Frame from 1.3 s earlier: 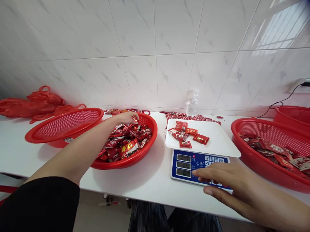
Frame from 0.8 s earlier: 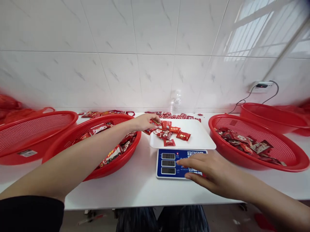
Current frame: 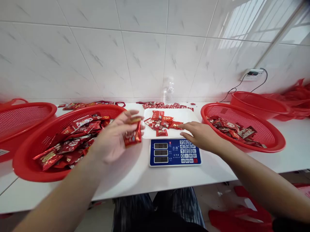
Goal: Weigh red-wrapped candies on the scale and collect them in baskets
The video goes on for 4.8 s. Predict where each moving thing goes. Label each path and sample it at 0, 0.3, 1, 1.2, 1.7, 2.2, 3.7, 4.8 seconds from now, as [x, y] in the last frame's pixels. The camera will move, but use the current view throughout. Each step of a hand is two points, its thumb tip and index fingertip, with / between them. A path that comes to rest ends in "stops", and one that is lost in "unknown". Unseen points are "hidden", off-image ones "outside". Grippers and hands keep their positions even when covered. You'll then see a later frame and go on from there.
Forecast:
handful of red candies: [133, 133] [154, 169] [145, 165] [148, 164] [150, 156] [147, 154] [137, 158] [140, 159]
red candy with gold print: [176, 125] [167, 122] hidden hidden hidden hidden hidden hidden
left hand: [138, 130]/[139, 115] [154, 168]/[153, 151] [147, 159]/[149, 150] [148, 158]/[149, 150] [146, 144]/[155, 144] [142, 144]/[155, 146] [134, 151]/[143, 150] [138, 152]/[145, 151]
right hand: [182, 133]/[178, 128] [167, 127]/[164, 121] [163, 128]/[158, 128] [162, 123]/[159, 124] [152, 140]/[149, 137] [159, 132]/[152, 130] [158, 125]/[157, 122] [170, 123]/[169, 109]

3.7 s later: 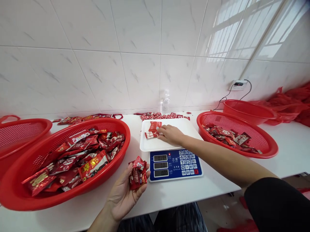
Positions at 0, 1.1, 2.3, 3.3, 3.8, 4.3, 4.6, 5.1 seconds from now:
handful of red candies: [138, 173] [141, 174] [159, 135] stops
bunch of red candy packets: [154, 130] [155, 130] [212, 129] hidden hidden hidden hidden hidden
dark red candy: hidden hidden hidden hidden hidden hidden [115, 123] [152, 124]
left hand: [135, 166]/[144, 164] [139, 167]/[146, 165] [157, 122]/[158, 122] [120, 144]/[121, 138] [117, 136]/[117, 136] unknown
right hand: [158, 137]/[157, 133] [169, 133]/[168, 120] [211, 122]/[214, 117] [181, 189]/[177, 185] [180, 189]/[176, 186] [180, 189]/[176, 186] [180, 188]/[176, 185] [180, 186]/[175, 183]

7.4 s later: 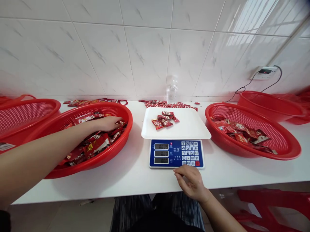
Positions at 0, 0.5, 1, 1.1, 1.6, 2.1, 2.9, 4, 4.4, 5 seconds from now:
red and yellow candy packet: hidden hidden hidden hidden hidden [109, 117] [155, 114] stops
left hand: [123, 125]/[124, 125] [122, 126]/[125, 126] [111, 120]/[116, 118] [108, 120]/[115, 116] [113, 125]/[114, 121] [109, 119]/[110, 117] [150, 101]/[144, 87] [161, 108]/[157, 96] [158, 115]/[157, 101] [140, 150]/[140, 138]
right hand: [178, 176]/[174, 174] [178, 175]/[173, 173] [178, 178]/[173, 175] [178, 178]/[173, 175] [177, 177]/[173, 174] [177, 177]/[172, 174] [178, 176]/[174, 174] [177, 176]/[173, 174] [182, 143]/[180, 132] [160, 129]/[157, 108]

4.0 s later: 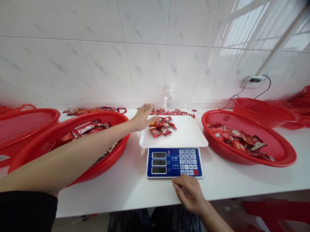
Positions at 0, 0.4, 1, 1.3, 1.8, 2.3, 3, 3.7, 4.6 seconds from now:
red and yellow candy packet: [155, 124] [155, 124] [155, 124] [155, 124] [155, 124] [155, 124] [151, 133] [212, 116] hidden
left hand: [159, 117]/[155, 105] [156, 123]/[155, 110] [138, 159]/[138, 148] [140, 162]/[144, 156] [136, 157]/[139, 149] [135, 156]/[137, 146] [136, 156]/[137, 144] [138, 153]/[139, 142] [103, 144]/[106, 133]
right hand: [177, 187]/[172, 184] [180, 152]/[177, 141] [159, 137]/[156, 116] [164, 128]/[159, 126] [207, 114]/[201, 114] [176, 123]/[176, 114] [147, 138]/[148, 130] [208, 119]/[207, 115] [207, 131]/[203, 126]

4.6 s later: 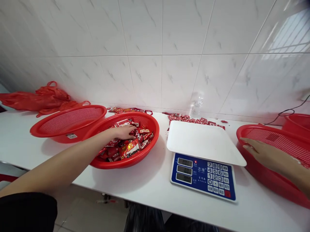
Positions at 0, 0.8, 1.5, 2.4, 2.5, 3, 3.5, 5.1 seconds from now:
red and cream candy packet: hidden [165, 116] [216, 140] stops
red candy with black lettering: hidden hidden [187, 128] [226, 133] [230, 132] [197, 140] stops
red candy with white print: hidden hidden hidden [171, 117] [174, 119] [178, 124] [183, 121] hidden
left hand: [136, 137]/[138, 128] [159, 119]/[160, 117] [194, 125]/[193, 120] [173, 114]/[173, 111] [175, 116]/[175, 112] [183, 124]/[181, 115] [188, 125]/[186, 119] [149, 128]/[148, 126]
right hand: [245, 144]/[238, 138] [201, 139]/[197, 129] [209, 129]/[206, 122] [232, 133]/[230, 129] [236, 133]/[234, 129] [222, 135]/[219, 125] [236, 137]/[231, 124] [196, 140]/[191, 136]

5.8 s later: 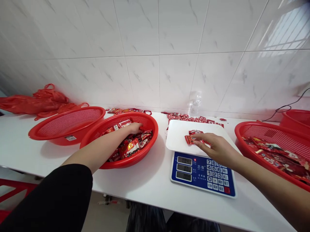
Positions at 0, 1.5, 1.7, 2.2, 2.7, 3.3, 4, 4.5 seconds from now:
large red and yellow snack packet: hidden [132, 120] [151, 127] [174, 135] [169, 123] [175, 129] [189, 139] [240, 135]
small red wrapped candies: hidden [131, 112] [153, 115] [176, 124] [166, 115] [173, 121] [176, 120] [174, 109]
left hand: [141, 133]/[142, 130] [137, 108]/[135, 107] [160, 110]/[159, 109] [186, 118]/[185, 115] [173, 109]/[171, 110] [178, 113]/[173, 112] [180, 115]/[176, 114] [176, 103]/[174, 102]
right hand: [195, 142]/[190, 139] [196, 145]/[189, 142] [190, 131]/[186, 127] [206, 127]/[204, 127] [227, 127]/[221, 123] [203, 137]/[198, 130] [191, 137]/[192, 124] [247, 134]/[248, 119]

